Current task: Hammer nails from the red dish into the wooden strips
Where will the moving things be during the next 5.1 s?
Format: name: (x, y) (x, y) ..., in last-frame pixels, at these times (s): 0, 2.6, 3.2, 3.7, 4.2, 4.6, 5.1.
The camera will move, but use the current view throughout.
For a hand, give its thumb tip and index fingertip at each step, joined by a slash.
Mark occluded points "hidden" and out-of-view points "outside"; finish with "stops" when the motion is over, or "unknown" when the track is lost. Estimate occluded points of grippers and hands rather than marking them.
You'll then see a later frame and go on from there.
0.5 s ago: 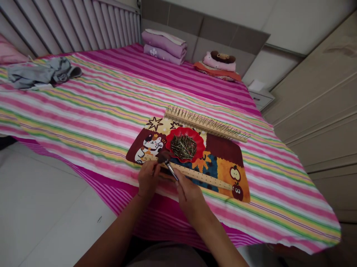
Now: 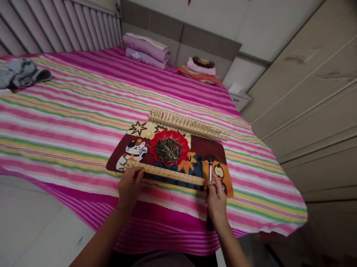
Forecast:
claw hammer with black grip: (210, 183) (212, 184) (212, 185) (212, 184) (208, 186) (166, 186) (168, 183)
small metal nail: hidden (143, 151) (144, 168) (148, 168) stops
left hand: (142, 170)/(142, 169) (145, 151)/(142, 154) (145, 168)/(145, 169) (149, 168)/(148, 168) (148, 170)/(149, 171) (149, 171)/(148, 175) (148, 172)/(149, 175)
right hand: (211, 182)/(212, 173) (212, 182)/(212, 174) (211, 182)/(212, 174) (211, 183)/(212, 174) (207, 185)/(208, 174) (170, 192)/(164, 177) (168, 192)/(163, 172)

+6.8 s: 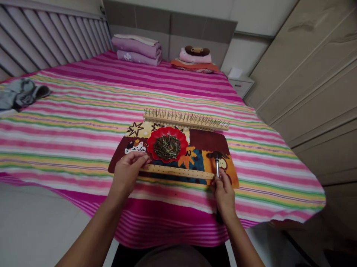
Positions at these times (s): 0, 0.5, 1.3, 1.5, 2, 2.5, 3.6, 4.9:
claw hammer with black grip: (218, 177) (218, 178) (203, 181) (175, 183) (169, 184) (212, 177) stops
small metal nail: (148, 158) (150, 168) (152, 169) (152, 170) (152, 170) hidden hidden hidden
left hand: (150, 155)/(147, 156) (150, 169)/(150, 169) (152, 171)/(153, 171) (152, 172)/(153, 172) (152, 172)/(153, 173) (152, 173)/(152, 172) (173, 143)/(169, 144) (166, 175)/(167, 177)
right hand: (216, 177)/(217, 169) (216, 177)/(217, 169) (203, 184)/(201, 171) (178, 190)/(172, 174) (171, 194)/(163, 173) (213, 179)/(214, 168) stops

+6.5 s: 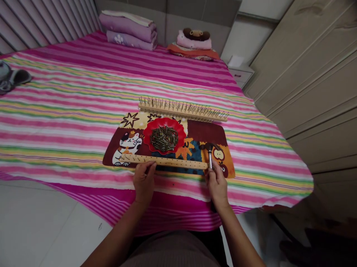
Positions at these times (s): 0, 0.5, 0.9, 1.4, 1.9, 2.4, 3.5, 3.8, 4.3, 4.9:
claw hammer with black grip: (210, 169) (211, 169) (207, 172) (174, 176) (169, 175) (186, 173) (205, 174) (220, 170) stops
wooden strip with holes and a few nails: (165, 162) (165, 162) (165, 162) (165, 162) (165, 162) (165, 162) (151, 158) stops
left hand: (154, 164)/(154, 163) (155, 163)/(156, 162) (156, 164)/(156, 164) (155, 164)/(155, 164) (155, 164)/(156, 164) (155, 164)/(156, 164) (135, 159)/(133, 159) (149, 160)/(149, 158) (165, 124)/(169, 126) (165, 124)/(163, 125)
right hand: (211, 169)/(210, 161) (210, 169)/(210, 161) (207, 174)/(207, 163) (175, 184)/(170, 167) (174, 184)/(167, 164) (187, 182)/(184, 167) (200, 168)/(203, 170) (216, 164)/(218, 163) stops

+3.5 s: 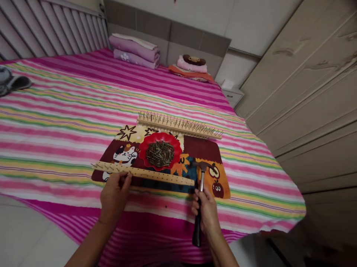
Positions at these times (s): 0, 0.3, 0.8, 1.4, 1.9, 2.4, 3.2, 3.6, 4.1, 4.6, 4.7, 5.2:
claw hammer with black grip: (200, 194) (216, 190) (216, 190) (216, 190) (216, 191) (216, 191) (216, 191) (172, 191) (146, 186) (211, 182) (214, 187) (216, 189)
small metal nail: hidden hidden hidden (162, 139) (126, 171) (126, 172) (133, 173) (134, 174) (134, 174) hidden hidden hidden
left hand: (129, 175)/(126, 174) (144, 177)/(144, 175) (162, 139)/(166, 140) (163, 139)/(161, 140) (127, 173)/(126, 170) (129, 174)/(126, 173) (133, 174)/(133, 174) (134, 174)/(135, 174) (134, 175)/(136, 176) (134, 175)/(135, 175) (135, 175)/(135, 175) (152, 150)/(153, 151)
right hand: (195, 188)/(199, 189) (212, 183)/(213, 182) (212, 182)/(213, 180) (212, 183)/(213, 180) (211, 185)/(213, 181) (211, 185)/(213, 181) (211, 184)/(212, 181) (174, 198)/(171, 178) (153, 197)/(144, 177) (210, 181)/(214, 170) (212, 180)/(215, 171) (214, 179)/(216, 172)

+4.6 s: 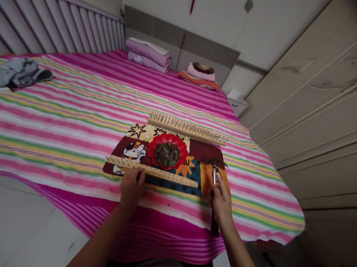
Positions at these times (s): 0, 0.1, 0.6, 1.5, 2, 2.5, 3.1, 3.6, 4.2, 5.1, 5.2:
claw hammer with black grip: (214, 186) (218, 191) (219, 193) (217, 191) (217, 192) (216, 191) (216, 190) (215, 191) (180, 188) (191, 182) (202, 182)
small metal nail: hidden hidden hidden (170, 142) (155, 179) (145, 174) (147, 171) (148, 169) (148, 171) hidden hidden
left hand: (144, 171)/(144, 172) (144, 171)/(144, 172) (162, 149)/(162, 150) (172, 144)/(168, 144) (157, 176)/(153, 172) (148, 177)/(143, 172) (147, 171)/(144, 170) (148, 170)/(147, 170) (149, 172)/(148, 173) stops
right hand: (215, 184)/(218, 175) (217, 184)/(219, 176) (218, 183)/(219, 177) (218, 184)/(218, 177) (216, 185)/(217, 177) (215, 186)/(217, 177) (215, 187)/(217, 177) (214, 187)/(217, 177) (182, 196)/(177, 179) (190, 187)/(188, 170) (201, 184)/(200, 170)

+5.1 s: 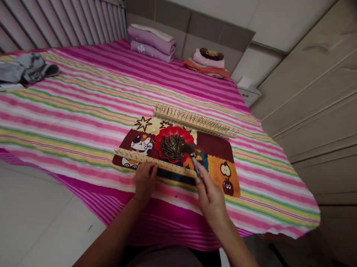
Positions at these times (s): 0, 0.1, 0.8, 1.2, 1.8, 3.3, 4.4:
claw hammer with black grip: (199, 174) (210, 174) (226, 175) stops
small metal nail: hidden hidden hidden hidden hidden (166, 144) (158, 165)
left hand: (156, 165)/(156, 166) (156, 165)/(156, 166) (165, 155)/(166, 154) (174, 148)/(170, 144) (173, 141)/(171, 142) (170, 145)/(168, 142) (158, 164)/(156, 164)
right hand: (198, 179)/(195, 162) (209, 177)/(208, 162) (225, 177)/(226, 166) stops

